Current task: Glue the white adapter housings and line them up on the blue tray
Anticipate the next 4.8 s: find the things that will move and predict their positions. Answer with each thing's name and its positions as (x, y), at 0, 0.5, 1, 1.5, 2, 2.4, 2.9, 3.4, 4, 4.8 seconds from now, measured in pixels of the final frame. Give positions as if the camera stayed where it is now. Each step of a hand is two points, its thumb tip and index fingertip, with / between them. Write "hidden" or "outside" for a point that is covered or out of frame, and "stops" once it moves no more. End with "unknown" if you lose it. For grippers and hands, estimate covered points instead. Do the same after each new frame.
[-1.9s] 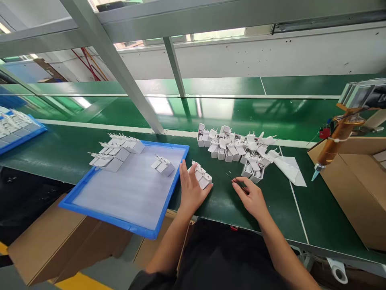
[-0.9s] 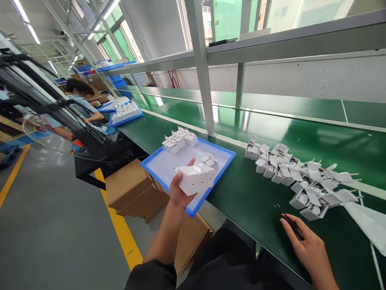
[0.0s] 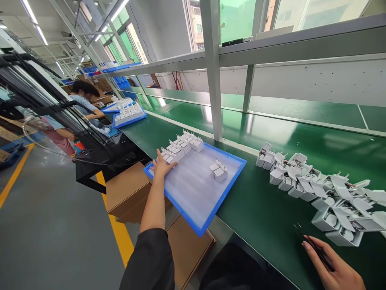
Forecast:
pair of white adapters: (219, 171) (219, 171) (220, 167) (210, 167) (195, 149) stops
black tweezers: (318, 252) (317, 252) (317, 251) (317, 252) (315, 249) (317, 250) (313, 246) (322, 239) (334, 238) (334, 238)
white adapter housing: hidden hidden hidden hidden hidden hidden hidden (262, 154) (256, 164) (272, 221)
left hand: (177, 163)/(156, 150) (182, 164)/(171, 160) (227, 170)/(219, 155) (206, 157)/(203, 151) (200, 152)/(190, 136) (194, 152)/(188, 137) (195, 150)/(188, 155) (237, 152)/(233, 143) (255, 180)/(261, 149) (276, 229)/(279, 212)
right hand: (304, 248)/(305, 241) (304, 248)/(303, 241) (303, 245)/(299, 239) (303, 247)/(300, 241) (301, 246)/(298, 239) (302, 245)/(298, 240) (301, 243)/(297, 237) (314, 237)/(312, 229) outside outside

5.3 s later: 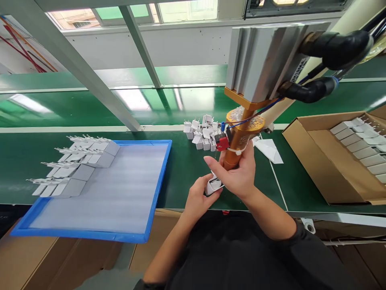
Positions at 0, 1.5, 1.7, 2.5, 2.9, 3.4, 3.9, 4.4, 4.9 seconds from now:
orange and silver glue dispenser: (244, 129) (252, 130) (253, 127) (271, 126) (272, 129) (272, 129) (276, 133) stops
white adapter housing: (214, 185) (224, 186) (220, 185) (203, 181) (204, 177) (205, 181) (192, 171) (176, 164) (176, 164)
white adapter housing: hidden hidden hidden hidden hidden hidden (198, 141) (198, 141) (197, 152)
left hand: (219, 189)/(215, 176) (235, 187)/(226, 177) unknown
right hand: (206, 157)/(226, 147) (214, 162)/(225, 156) (213, 166)/(227, 154) (234, 154)/(250, 142) (237, 155)/(253, 143) (240, 153)/(254, 141) (245, 155)/(258, 144) (254, 155)/(263, 151) (258, 155)/(266, 152)

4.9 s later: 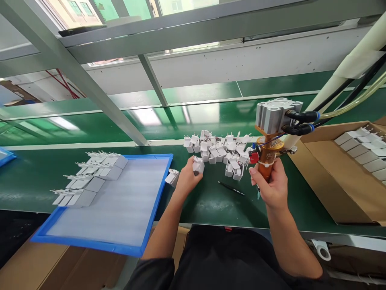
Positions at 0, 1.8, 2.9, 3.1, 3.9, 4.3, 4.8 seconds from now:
orange and silver glue dispenser: (269, 149) (239, 149) (236, 148) (237, 148) (263, 145) (279, 141) (283, 140)
white adapter housing: (198, 165) (221, 199) (227, 203) (223, 194) (212, 203) (219, 211) (209, 194)
left hand: (199, 174)/(196, 157) (228, 205)/(224, 201) (236, 201)/(231, 189) (232, 199)/(227, 191) (217, 203)/(216, 200) (224, 212)/(223, 208) (215, 197)/(212, 189)
right hand: (249, 169)/(259, 167) (215, 174)/(225, 170) (208, 180)/(220, 170) (215, 181)/(222, 168) (234, 168)/(249, 159) (249, 164)/(265, 159) (254, 162)/(271, 160)

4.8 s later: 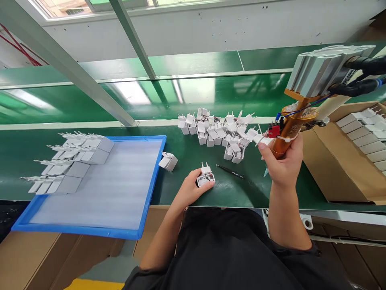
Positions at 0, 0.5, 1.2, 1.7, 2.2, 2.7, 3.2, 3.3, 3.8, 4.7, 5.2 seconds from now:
orange and silver glue dispenser: (296, 120) (294, 122) (292, 123) (293, 127) (290, 127) (291, 131) (291, 129) (290, 128) (245, 127) (245, 131) (243, 132)
white adapter housing: (206, 178) (208, 178) (209, 181) (182, 169) (173, 168) stops
white adapter housing: (210, 139) (210, 139) (210, 139) (210, 139) (210, 139) (203, 143) (211, 178) (209, 180) (217, 183) (219, 187) hidden
left hand: (212, 181)/(209, 172) (208, 182)/(213, 166) (213, 183)/(213, 173) (188, 171)/(182, 160) (203, 146)/(193, 126) (203, 155)/(199, 140) (209, 180)/(206, 165) (204, 176)/(205, 167) (220, 187)/(217, 178) (226, 189)/(223, 182) unknown
right hand: (258, 145)/(277, 143) (258, 146)/(274, 143) (257, 146)/(274, 144) (259, 149)/(275, 149) (260, 150)/(273, 148) (263, 152)/(276, 151) (259, 153)/(273, 151) (258, 153)/(272, 151) (213, 161)/(232, 150) (211, 161)/(230, 154) (204, 165)/(221, 157)

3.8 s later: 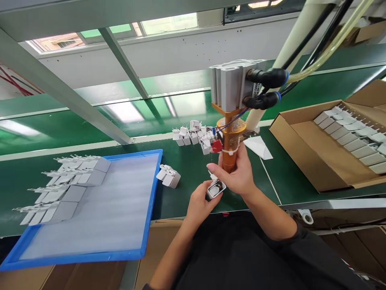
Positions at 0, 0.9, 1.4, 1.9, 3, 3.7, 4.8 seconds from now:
orange and silver glue dispenser: (232, 134) (232, 137) (230, 138) (235, 136) (255, 127) (259, 131) (261, 132)
white adapter housing: (215, 188) (218, 192) hidden hidden (202, 182) (204, 191) (178, 179)
right hand: (207, 166)/(224, 155) (206, 167)/(222, 159) (200, 171)/(214, 162) (211, 173)/(219, 161) (226, 157)/(240, 146) (231, 157)/(244, 147) (238, 161)/(252, 154)

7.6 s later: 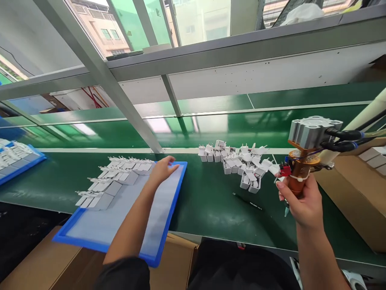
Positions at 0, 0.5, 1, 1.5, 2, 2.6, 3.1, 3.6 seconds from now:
orange and silver glue dispenser: (302, 164) (310, 169) (307, 163) (287, 160) (260, 163) (263, 163) (265, 163) (269, 162)
white adapter housing: (202, 153) (201, 157) (220, 215) (225, 215) (233, 215) (238, 216) (239, 218) (238, 215)
left hand: (179, 166)/(176, 162) (207, 170)/(202, 149) (224, 227)/(221, 200) (230, 223)/(226, 209) (242, 221)/(238, 210) (247, 223)/(242, 211) (244, 225)/(247, 214) (241, 222)/(244, 209)
right hand: (276, 183)/(288, 183) (283, 187)/(296, 186) (278, 184)/(292, 183) (262, 183)/(272, 175) (224, 191)/(245, 182) (236, 187)/(247, 180) (229, 191)/(246, 179) (230, 190)/(248, 182)

